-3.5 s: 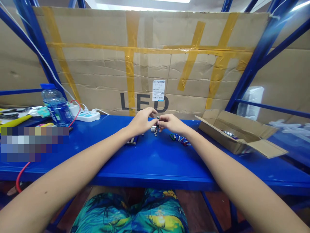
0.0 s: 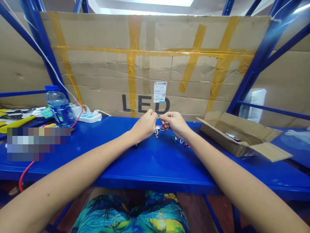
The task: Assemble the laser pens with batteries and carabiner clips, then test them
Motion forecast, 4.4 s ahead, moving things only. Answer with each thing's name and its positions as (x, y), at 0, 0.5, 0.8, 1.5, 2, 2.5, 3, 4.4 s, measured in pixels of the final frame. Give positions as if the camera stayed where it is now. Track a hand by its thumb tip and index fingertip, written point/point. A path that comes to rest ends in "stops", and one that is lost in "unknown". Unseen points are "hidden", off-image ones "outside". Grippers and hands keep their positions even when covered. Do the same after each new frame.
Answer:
right hand: (159, 116)/(163, 121) (157, 118)/(164, 121) (158, 116)/(164, 121) (158, 119)/(164, 120) (162, 120)/(162, 123) (162, 121)/(161, 125) (153, 127)/(153, 127) (171, 136)/(173, 135)

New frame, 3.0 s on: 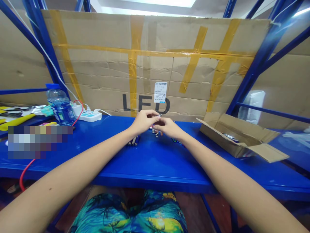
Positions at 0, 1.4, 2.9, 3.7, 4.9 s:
green carabiner clip: (174, 140) (174, 139) (164, 125) (163, 123) (164, 127)
left hand: (160, 118)/(159, 117) (156, 118)/(155, 117) (159, 121)/(155, 123) (157, 121)/(158, 120) (159, 121)/(158, 120)
right hand: (153, 127)/(153, 126) (171, 136)/(172, 135) (160, 122)/(160, 126) (162, 122)/(165, 128) (159, 123)/(159, 127)

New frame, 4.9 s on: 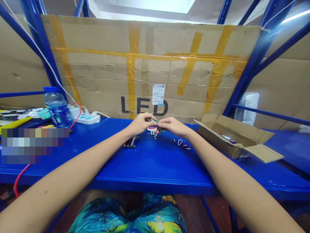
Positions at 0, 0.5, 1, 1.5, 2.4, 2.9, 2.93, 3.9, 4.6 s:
left hand: (157, 123)/(157, 122) (138, 101)/(154, 109) (141, 102)/(155, 111) (141, 102)/(156, 113) stops
right hand: (157, 125)/(157, 129) (160, 124)/(164, 127) (160, 124)/(165, 128) (160, 125)/(162, 128) (160, 125)/(165, 128) (160, 125)/(165, 129) (160, 125)/(165, 129) (160, 125)/(165, 129) (159, 124)/(162, 128)

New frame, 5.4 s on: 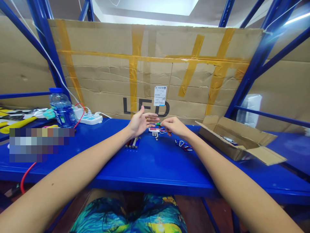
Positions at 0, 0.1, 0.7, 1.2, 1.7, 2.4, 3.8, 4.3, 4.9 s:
blue laser pen: (138, 142) (138, 142) (138, 142) (138, 142) (138, 142) (138, 142) (138, 139) (157, 129) (163, 130)
left hand: (144, 105)/(158, 116) (144, 105)/(158, 116) (158, 118)/(159, 119) (154, 123)/(156, 121) (153, 121)/(153, 122) (151, 127)/(153, 128) (139, 136)/(140, 138) (150, 130)/(153, 131) (155, 138)/(157, 140)
right hand: (161, 124)/(161, 129) (161, 124)/(161, 129) (160, 124)/(162, 129) (164, 125)/(161, 124) (162, 123)/(158, 123) (160, 126)/(157, 128) (137, 143)/(138, 145) (166, 131)/(166, 128) (167, 133)/(164, 129)

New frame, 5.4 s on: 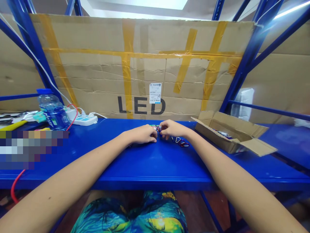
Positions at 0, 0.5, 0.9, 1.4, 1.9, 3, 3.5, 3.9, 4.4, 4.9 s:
left hand: (156, 141)/(156, 142) (154, 141)/(153, 141) (156, 127)/(157, 128) (158, 129)/(159, 130) (151, 136)/(155, 138) (156, 126)/(158, 128) (153, 128)/(157, 130) (153, 134)/(153, 137) (151, 138)/(153, 141) (157, 129)/(159, 130)
right hand: (162, 134)/(161, 133) (162, 135)/(160, 134) (161, 136)/(157, 134) (161, 136)/(156, 134) (162, 139)/(156, 138) (160, 136)/(158, 134) stops

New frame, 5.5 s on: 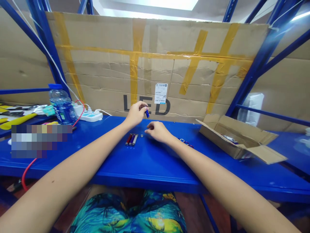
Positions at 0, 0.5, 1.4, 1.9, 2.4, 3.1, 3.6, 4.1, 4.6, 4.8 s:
blue laser pen: (147, 113) (152, 115) (158, 121) stops
small silver end cap: (147, 131) (151, 127) (161, 122) hidden hidden hidden hidden hidden hidden hidden
left hand: (147, 107)/(148, 107) (154, 116)/(156, 114) (157, 123)/(158, 124) (157, 122)/(160, 122) (156, 125)/(156, 128) (157, 120)/(156, 125) (158, 124)/(158, 126) stops
right hand: (145, 131)/(146, 129) (155, 135)/(152, 137) (160, 121)/(162, 124) (160, 121)/(162, 124) (160, 124)/(162, 126) (160, 124)/(162, 126) (160, 124)/(164, 127) stops

